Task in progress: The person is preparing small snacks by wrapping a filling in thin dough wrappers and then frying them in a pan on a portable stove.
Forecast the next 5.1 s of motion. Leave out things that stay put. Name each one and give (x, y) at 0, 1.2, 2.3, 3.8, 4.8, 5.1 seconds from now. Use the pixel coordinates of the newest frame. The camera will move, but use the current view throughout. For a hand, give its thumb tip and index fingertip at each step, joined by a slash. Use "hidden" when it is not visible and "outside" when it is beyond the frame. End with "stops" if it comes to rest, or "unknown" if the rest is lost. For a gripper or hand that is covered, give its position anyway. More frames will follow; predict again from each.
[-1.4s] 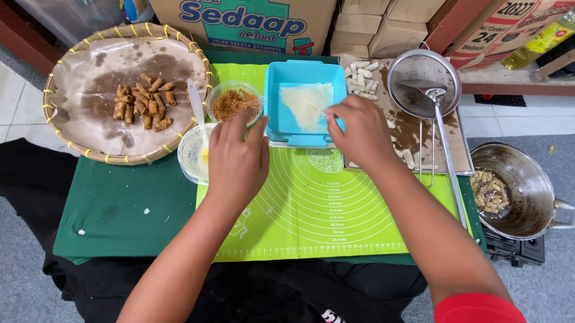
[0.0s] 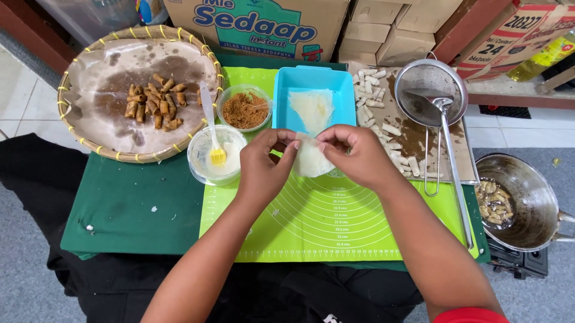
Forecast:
thin triangular dough wrapper: (311, 158) (323, 132) (306, 164) (312, 194) stops
clear plastic tub of white paste: (217, 154) (217, 154) (217, 154) (261, 161) (271, 165) (233, 159)
pastry brush with yellow bristles: (211, 127) (211, 127) (211, 127) (263, 132) (340, 126) (351, 132)
left hand: (295, 142)/(294, 137) (277, 156)/(284, 156) (291, 162)/(290, 148) (277, 186)/(236, 120) (279, 190)/(254, 126) (249, 185)/(204, 125)
right hand: (324, 149)/(315, 142) (358, 116)/(353, 115) (321, 158)/(314, 161) (305, 148)/(302, 133) (351, 113)/(346, 112) (363, 118)/(357, 118)

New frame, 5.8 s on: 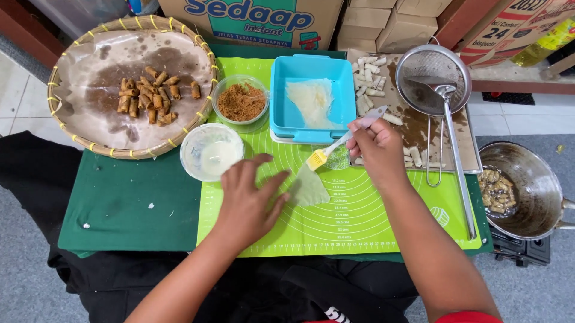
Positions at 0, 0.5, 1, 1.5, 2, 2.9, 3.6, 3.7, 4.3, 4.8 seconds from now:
pastry brush with yellow bristles: (343, 139) (336, 143) (341, 141) (344, 142) (315, 124) (231, 130) stops
metal mesh strainer: (433, 82) (433, 82) (433, 82) (433, 82) (433, 82) (433, 82) (433, 82) (433, 82) (439, 82) (451, 80)
long metal spatula: (453, 140) (453, 140) (453, 140) (453, 140) (453, 140) (453, 140) (457, 135) (458, 135) (471, 125) (555, 119)
left hand: (288, 195)/(284, 176) (294, 196)/(294, 183) (294, 197)/(294, 184) (294, 197)/(294, 183) (284, 190)/(282, 162) (240, 177)/(188, 129) (392, 186)/(393, 155) (413, 176)/(410, 148) (437, 143)/(427, 146) (448, 131)/(444, 126)
right hand: (352, 127)/(349, 126) (346, 134)/(341, 133) (352, 131)/(347, 129) (355, 132)/(350, 131) (334, 113)/(326, 110) (280, 119)/(267, 105) (456, 150)/(465, 141) (461, 161)/(471, 152) (478, 164)/(490, 155) (558, 165)/(566, 154)

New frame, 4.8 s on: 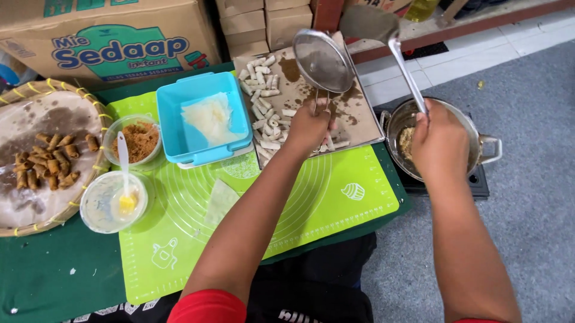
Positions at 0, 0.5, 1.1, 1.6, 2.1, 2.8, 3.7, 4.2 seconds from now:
metal mesh strainer: (323, 62) (414, 88) (413, 116) (412, 113) (416, 115) (419, 116) stops
long metal spatula: (407, 76) (470, 129) (465, 173) (465, 164) (456, 174) (465, 163) (483, 158) (468, 165)
left hand: (327, 113)/(329, 108) (397, 147)/(401, 132) (408, 157)/(406, 156) (411, 144)/(405, 160) (413, 146)/(407, 156) (414, 144)/(405, 155) (404, 144)/(401, 146) (415, 152)/(409, 149)
right hand: (423, 117)/(428, 104) (464, 165)/(461, 150) (453, 194)/(455, 181) (454, 177)/(453, 180) (454, 190)/(464, 186) (457, 186)/(457, 181) (464, 189)/(464, 182) (454, 189)/(453, 192)

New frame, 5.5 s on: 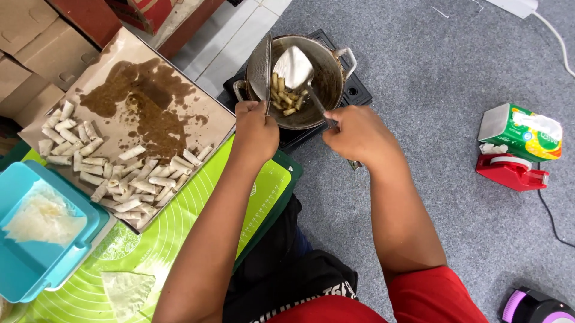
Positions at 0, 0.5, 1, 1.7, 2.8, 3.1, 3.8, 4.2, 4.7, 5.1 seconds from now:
metal mesh strainer: (261, 68) (265, 82) (265, 65) (265, 68) (264, 67) (265, 74) (262, 78) (258, 71) (261, 76) (259, 70)
long metal spatula: (316, 101) (315, 112) (327, 95) (317, 110) (335, 81) (318, 111) (324, 102) (311, 113) (327, 100) (314, 110)
right hand: (330, 139)/(326, 124) (316, 142)/(321, 135) (330, 135)/(331, 120) (327, 139)/(329, 131) (334, 122)/(338, 112) (319, 144)/(323, 137) (320, 140)/(325, 137) (323, 146)/(322, 132) (323, 139)/(329, 132) (330, 138)/(326, 124)

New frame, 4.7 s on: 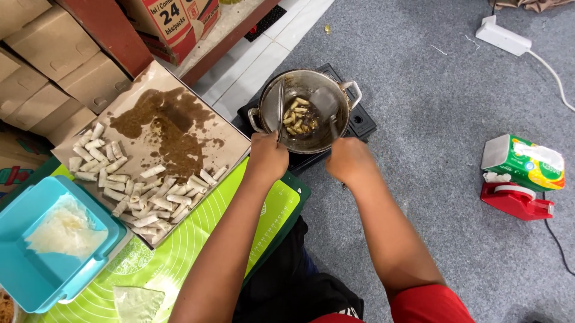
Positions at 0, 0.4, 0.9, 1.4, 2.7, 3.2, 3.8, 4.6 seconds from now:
metal mesh strainer: (274, 106) (272, 100) (265, 97) (267, 97) (275, 104) stops
long metal spatula: (334, 128) (323, 137) (322, 139) (329, 128) (331, 133) (339, 127) (335, 129) (324, 131)
left hand: (277, 142)/(272, 131) (276, 143)/(274, 130) (262, 142)/(264, 127) (265, 146)/(266, 130) (273, 152)/(276, 135) stops
right hand: (330, 164)/(336, 157) (338, 163)/(334, 150) (336, 170)/(331, 156) (337, 167)/(335, 152) (344, 170)/(340, 154) (344, 169)/(345, 156) (344, 165)/(343, 151) (331, 169)/(329, 155)

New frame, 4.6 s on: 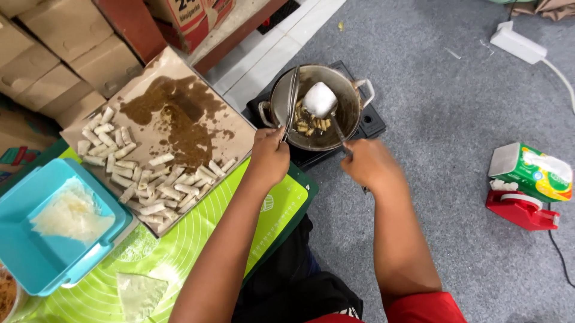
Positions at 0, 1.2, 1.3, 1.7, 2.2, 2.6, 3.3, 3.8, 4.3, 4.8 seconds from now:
metal mesh strainer: (287, 96) (290, 97) (287, 95) (291, 90) (289, 91) (287, 91) (291, 91) (282, 82) (281, 86) (274, 82)
long metal spatula: (338, 128) (342, 118) (344, 114) (339, 117) (352, 118) (346, 122) (341, 116) stops
left hand: (282, 146)/(283, 129) (286, 143)/(288, 129) (287, 144)/(288, 128) (285, 141)/(288, 125) (283, 144)/(285, 128) (280, 143)/(284, 127) (287, 146)/(290, 127) (280, 142)/(282, 122) (280, 144)/(285, 126) (267, 139)/(271, 121)
right hand: (343, 167)/(341, 153) (356, 161)/(351, 143) (359, 162)/(352, 145) (359, 166)/(351, 147) (358, 155)/(355, 141) (358, 156)/(354, 142) (360, 165)/(354, 145) stops

